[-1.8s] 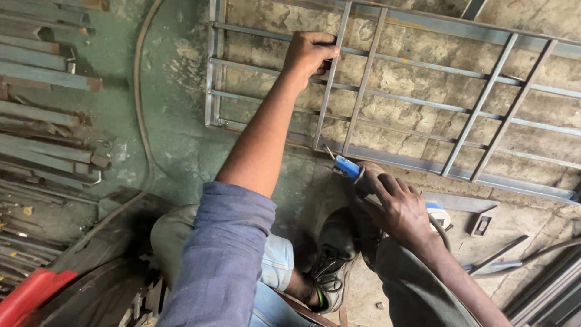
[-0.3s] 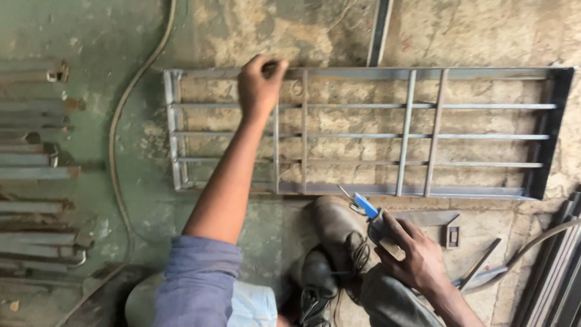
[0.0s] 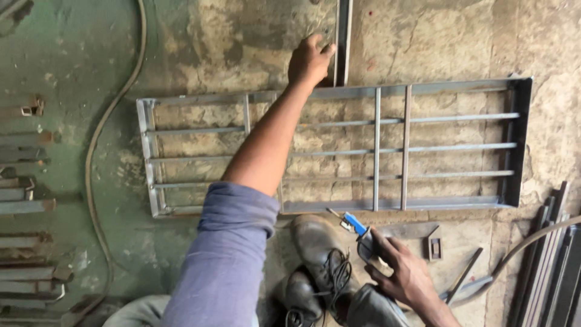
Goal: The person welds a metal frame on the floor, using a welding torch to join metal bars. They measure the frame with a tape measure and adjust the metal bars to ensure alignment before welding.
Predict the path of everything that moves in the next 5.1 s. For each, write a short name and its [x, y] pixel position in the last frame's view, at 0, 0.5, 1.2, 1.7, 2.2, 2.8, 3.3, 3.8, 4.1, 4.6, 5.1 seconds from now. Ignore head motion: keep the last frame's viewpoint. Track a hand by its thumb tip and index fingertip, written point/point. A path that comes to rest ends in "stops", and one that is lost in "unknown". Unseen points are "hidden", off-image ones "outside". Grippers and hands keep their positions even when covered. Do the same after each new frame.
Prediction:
blue and black welding electrode holder: [362, 233] [362, 234] [366, 228] [366, 237] [364, 233] [348, 237] [334, 240] [297, 245] [293, 248] [296, 248] [288, 250]
silver metal crossbar: [247, 123] [247, 123] [247, 123] [247, 123] [247, 123] [247, 123] [247, 123] [217, 181] [228, 176] [240, 174] [243, 173]
left hand: [336, 47]/[322, 41] [336, 47]/[330, 54] [336, 54]/[330, 54] [332, 61]/[329, 54] [328, 67]/[329, 50] [254, 107]/[245, 105] [254, 143]/[243, 132] [265, 143]/[262, 136] [268, 143]/[264, 134] [268, 144]/[269, 136] [268, 145]/[267, 139]
right hand: [369, 269]/[373, 226] [366, 267]/[371, 222] [369, 262]/[377, 222] [371, 271]/[377, 229] [370, 267]/[372, 226] [391, 266]/[399, 236] [353, 274]/[352, 231] [324, 271]/[316, 235] [321, 276]/[309, 237] [325, 268]/[312, 247] [319, 277]/[303, 240]

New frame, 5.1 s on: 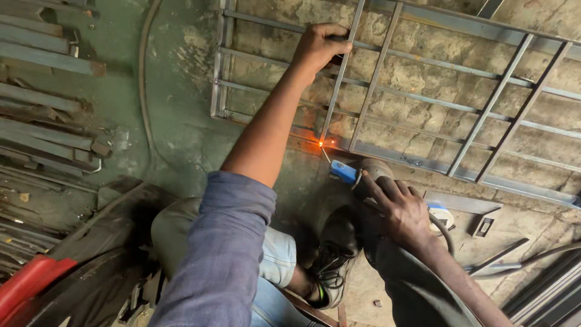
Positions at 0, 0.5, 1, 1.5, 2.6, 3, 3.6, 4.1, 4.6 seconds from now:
blue and black welding electrode holder: [355, 179] [354, 179] [352, 175] [354, 178] [517, 241] [504, 278] [498, 264] stops
blue and white tape measure: [440, 217] [440, 217] [440, 217] [440, 217] [440, 217] [440, 217] [443, 224] [353, 187] [405, 156]
left hand: [348, 48]/[347, 39] [347, 50]/[346, 41] [346, 50]/[346, 40] [351, 48]/[349, 40] [347, 45]/[344, 38] [357, 47]/[340, 32] [403, 213]/[414, 203] [334, 182]/[329, 177] [231, 113]/[176, 114]
right hand: [367, 212]/[365, 172] [365, 205]/[360, 185] [369, 211]/[359, 189] [363, 204]/[361, 172] [461, 246]/[492, 242] [474, 277]/[490, 271] [429, 228]/[446, 207] [355, 198]/[351, 180] [408, 163]/[395, 146]

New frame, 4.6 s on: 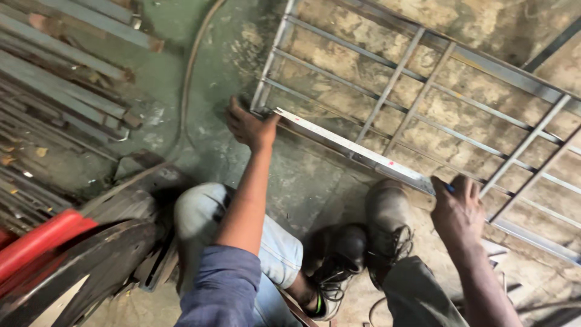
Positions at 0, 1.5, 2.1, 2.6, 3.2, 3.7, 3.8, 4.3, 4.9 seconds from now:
blue and white tape measure: [446, 189] [435, 177] [439, 172] [441, 169] [465, 151] [534, 84] [536, 81] [536, 77] [544, 71]
silver metal crossbar: [388, 90] [388, 90] [388, 90] [388, 90] [388, 90] [390, 105] [390, 104] [384, 107] [384, 104]
left hand: [280, 111]/[231, 98] [263, 103]/[256, 96] [263, 95]/[257, 95] [262, 93]/[258, 99] [253, 87]/[236, 84] [389, 88]/[384, 82] [397, 84]/[390, 75] [404, 84]/[402, 77] [406, 85]/[403, 73]
right hand: [442, 197]/[433, 179] [429, 186]/[419, 169] [429, 188]/[419, 166] [425, 183]/[415, 168] [449, 159]/[436, 149] [505, 107]/[490, 87] [505, 108]/[490, 86] [499, 109]/[484, 86] [500, 107]/[483, 84]

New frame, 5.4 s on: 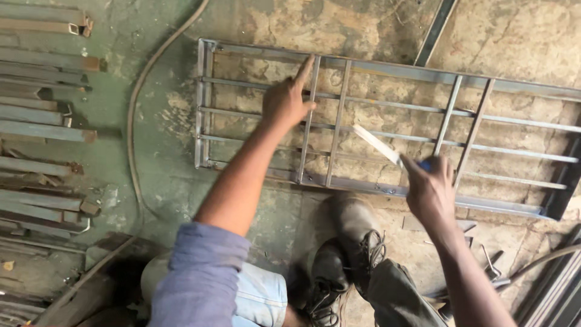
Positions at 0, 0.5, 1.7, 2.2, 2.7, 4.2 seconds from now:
blue and black welding electrode holder: [487, 274] [479, 282] [394, 80] [350, 54] [340, 51] [342, 54]
blue and white tape measure: [423, 166] [420, 227] stops
silver metal crossbar: [309, 119] [311, 115] [309, 110] [306, 105] [304, 108] [303, 109]
left hand: [312, 107]/[304, 56] [314, 104]/[319, 55] [306, 115]/[313, 66] [307, 112]/[291, 93] [299, 104]/[289, 93] [301, 109]/[289, 92]
right hand: [417, 175]/[403, 156] [456, 264]/[482, 260] [379, 126]/[406, 70] [346, 104]/[362, 48] [343, 98]/[340, 40] [339, 98]/[338, 48]

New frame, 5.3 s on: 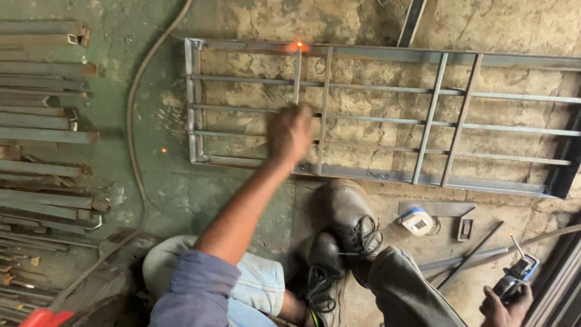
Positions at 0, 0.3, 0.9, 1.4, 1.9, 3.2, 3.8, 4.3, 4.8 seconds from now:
blue and black welding electrode holder: [514, 280] [512, 295] [482, 311] stops
blue and white tape measure: [416, 221] [428, 221] [437, 232] [396, 242] [423, 188] [422, 165] [435, 75] [434, 72] [438, 77]
rusty brown metal crossbar: [324, 111] [324, 111] [324, 111] [324, 111] [324, 111] [335, 118] stops
left hand: [310, 119]/[305, 118] [422, 232]/[441, 225] [448, 232]/[456, 215] [379, 219]/[393, 216] [320, 194]/[311, 189] [324, 185]/[319, 181] [335, 103]/[323, 85] [333, 99]/[326, 86] [330, 100]/[324, 85]
right hand: [484, 282]/[519, 275] [488, 282]/[516, 275] [467, 260]/[475, 239] [394, 244]/[399, 214] [434, 190]/[412, 177] [428, 166]/[412, 158] [442, 81]/[421, 74] [440, 83]/[421, 75] [445, 85]/[423, 80]

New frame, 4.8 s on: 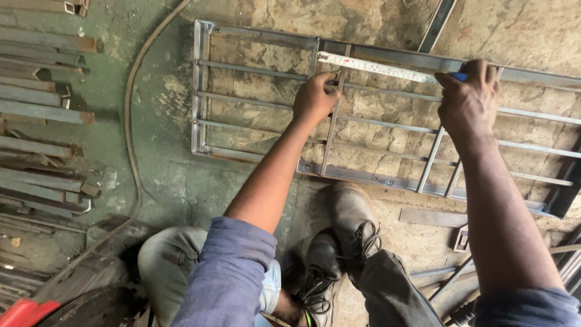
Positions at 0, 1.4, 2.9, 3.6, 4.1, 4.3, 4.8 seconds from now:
blue and black welding electrode holder: [461, 313] [461, 313] [472, 237] [355, 216] [363, 210] [363, 208] [361, 206]
blue and white tape measure: [457, 78] [447, 230] [429, 262] stops
left hand: [338, 91]/[334, 75] [326, 131]/[318, 121] [342, 88]/[338, 77] stops
right hand: [458, 88]/[436, 81] [426, 235]/[423, 213] [451, 272]/[471, 245] [369, 256]/[367, 214] [367, 247]/[375, 208] [366, 246]/[376, 207] [363, 244]/[374, 204]

